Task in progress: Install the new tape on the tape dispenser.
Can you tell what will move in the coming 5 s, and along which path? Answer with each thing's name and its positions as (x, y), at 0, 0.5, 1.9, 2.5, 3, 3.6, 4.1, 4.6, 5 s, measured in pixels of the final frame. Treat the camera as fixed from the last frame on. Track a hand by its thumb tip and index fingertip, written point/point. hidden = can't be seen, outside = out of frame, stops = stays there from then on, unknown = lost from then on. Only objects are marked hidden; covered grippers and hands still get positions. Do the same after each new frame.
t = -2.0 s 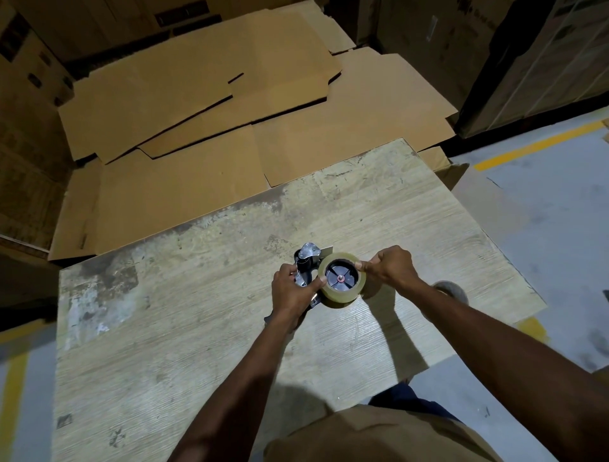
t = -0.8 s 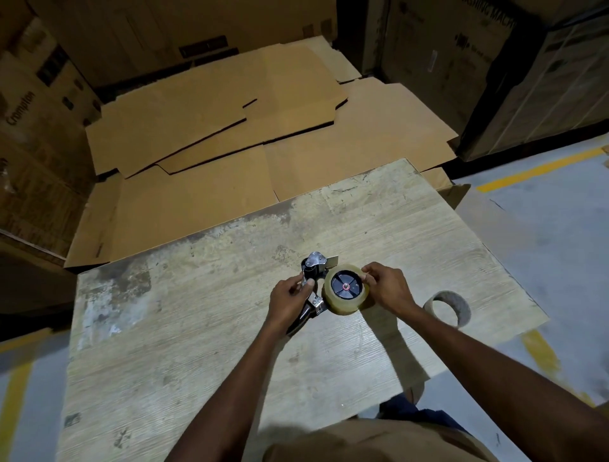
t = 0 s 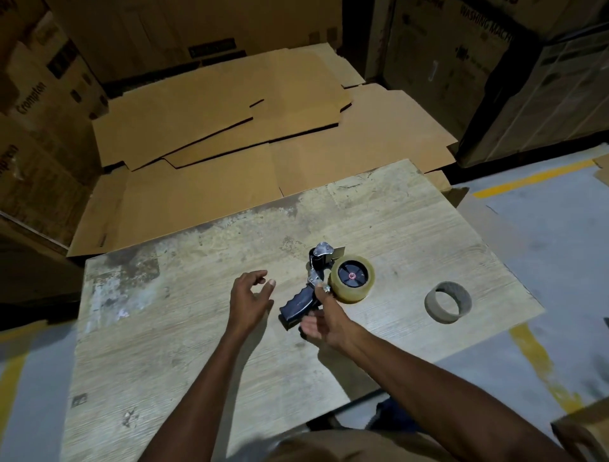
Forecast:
handheld tape dispenser with black handle: (317, 282) (325, 278) (413, 274) (404, 270) (404, 262) (409, 254) (380, 275) (337, 293) (331, 294)
full roll of clear yellowish tape: (352, 278) (362, 275) (431, 248) (433, 247) (430, 238) (446, 227) (404, 247) (361, 269) (356, 269)
left hand: (272, 283)/(268, 274) (268, 277)/(265, 266) (367, 246)/(405, 234) (380, 250)/(393, 241) (377, 248)/(388, 235) (378, 246)/(386, 231) (338, 282)/(336, 240) (299, 299)/(299, 294) (312, 290)/(312, 273)
right hand: (313, 284)/(302, 303) (336, 266)/(314, 283) (433, 258)/(403, 291) (426, 252)/(397, 286) (422, 246)/(391, 280) (433, 241)/(405, 276) (400, 267)/(386, 294) (350, 289)/(338, 316) (345, 290)/(356, 325)

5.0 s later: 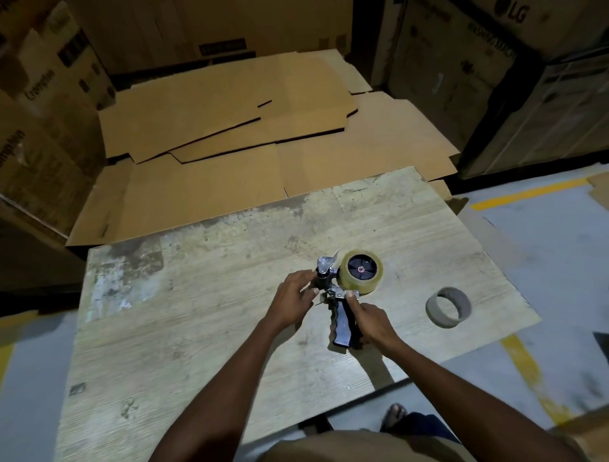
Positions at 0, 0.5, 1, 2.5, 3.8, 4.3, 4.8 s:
handheld tape dispenser with black handle: (335, 294) (339, 295) (339, 296) (357, 293) (362, 296) stops
left hand: (316, 290)/(316, 273) (318, 283)/(318, 267) (319, 280)/(321, 271) (359, 281)/(343, 277) (348, 279)/(345, 277) stops
right hand: (349, 290)/(359, 325) (377, 282)/(383, 264) (373, 286)/(382, 274) (366, 283)/(360, 316) (370, 287)/(363, 320) stops

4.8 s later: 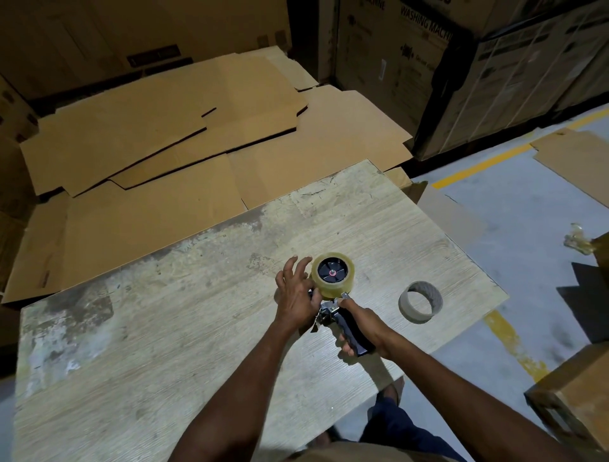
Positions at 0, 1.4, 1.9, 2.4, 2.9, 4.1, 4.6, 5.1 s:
handheld tape dispenser with black handle: (334, 309) (340, 302) (353, 293) (358, 300) (359, 304) (360, 307) (365, 308) (367, 306)
full roll of clear yellowish tape: (332, 273) (339, 269) (357, 263) (356, 267) stops
left hand: (316, 291)/(315, 292) (318, 302)/(316, 300) (312, 299)/(313, 291) (347, 281)/(338, 290) (361, 289)/(341, 276) (343, 293)/(338, 294) (354, 302)/(345, 285) (349, 296)/(344, 300)
right hand: (337, 299)/(337, 331) (350, 285)/(349, 313) (367, 279)/(367, 310) (366, 286)/(367, 322) (368, 290)/(369, 328) (368, 294)/(369, 326) (371, 293)/(374, 324) (372, 289)/(377, 318)

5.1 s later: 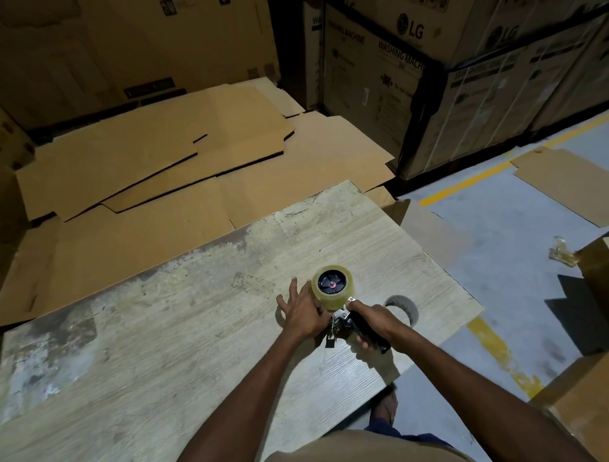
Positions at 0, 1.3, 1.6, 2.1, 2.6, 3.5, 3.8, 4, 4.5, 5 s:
handheld tape dispenser with black handle: (344, 320) (341, 290) (343, 280) (333, 284) (324, 296) (330, 309) (334, 307) (334, 303) stops
full roll of clear yellowish tape: (333, 286) (328, 274) (332, 267) (318, 271) (313, 292) (322, 307) (323, 307) (322, 304) stops
left hand: (328, 311)/(323, 315) (321, 289)/(328, 281) (313, 282)/(305, 284) (297, 276)/(285, 279) (269, 274)/(271, 281) (288, 281)/(287, 288) (297, 277)/(293, 279) (298, 271)/(298, 276) (297, 271)/(300, 274) (292, 270)/(298, 272)
right hand: (349, 303)/(354, 332) (346, 275)/(350, 302) (352, 265)/(357, 292) (341, 268)/(349, 295) (332, 280)/(345, 308) (338, 294)/(348, 327) (342, 286)/(347, 324) (345, 284)/(345, 317) (338, 290)/(349, 319) (326, 287)/(345, 320)

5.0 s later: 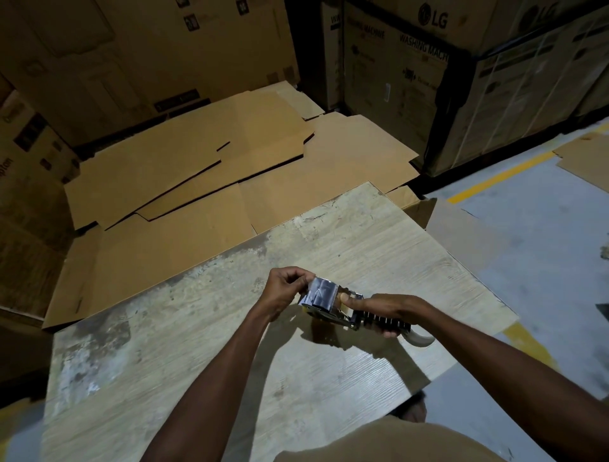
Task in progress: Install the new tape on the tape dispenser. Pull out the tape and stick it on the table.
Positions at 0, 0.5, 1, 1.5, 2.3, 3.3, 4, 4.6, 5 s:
handheld tape dispenser with black handle: (347, 311) (334, 306) (315, 323) (318, 305) (338, 258) (325, 277) (332, 329) (418, 434) outside
full roll of clear yellowish tape: (335, 311) (325, 304) (306, 318) (314, 270) (331, 214) (318, 227) (321, 284) (409, 381) (427, 414)
left hand: (309, 278)/(314, 280) (292, 277)/(297, 278) (280, 286)/(284, 285) (259, 300)/(266, 297) (276, 276)/(285, 286) (273, 262)/(273, 269) (290, 315)/(295, 318) (347, 363)/(353, 378) (370, 381)/(373, 396)
right hand: (342, 295)/(363, 329) (341, 286)/(347, 325) (326, 310)/(314, 339) (331, 292)/(325, 332) (349, 248)/(341, 284) (337, 269)/(325, 290) (345, 316)/(345, 355) (432, 429)/outside outside

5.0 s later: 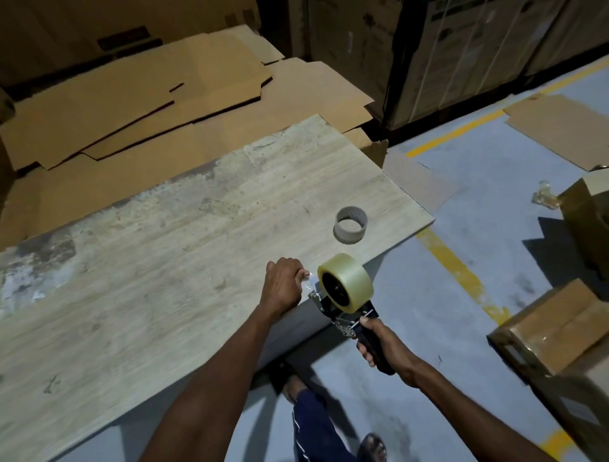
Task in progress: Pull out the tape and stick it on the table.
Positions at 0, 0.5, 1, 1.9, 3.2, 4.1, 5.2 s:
handheld tape dispenser with black handle: (350, 321) (356, 329) (352, 326) (358, 333) (335, 335) (388, 336) (252, 221)
full roll of clear yellowish tape: (344, 283) (349, 292) (345, 289) (350, 297) (333, 301) (405, 300) (260, 197)
left hand: (302, 269)/(303, 278) (312, 279)/(301, 283) (300, 295)/(309, 273) (297, 308)/(306, 279) (296, 309)/(305, 276) (297, 313)/(306, 274) (188, 256)/(182, 247)
right hand: (359, 317)/(360, 342) (364, 329)/(365, 355) (359, 323)/(362, 352) (370, 336)/(371, 366) (344, 335)/(343, 362) (405, 339)/(375, 354) (272, 209)/(247, 241)

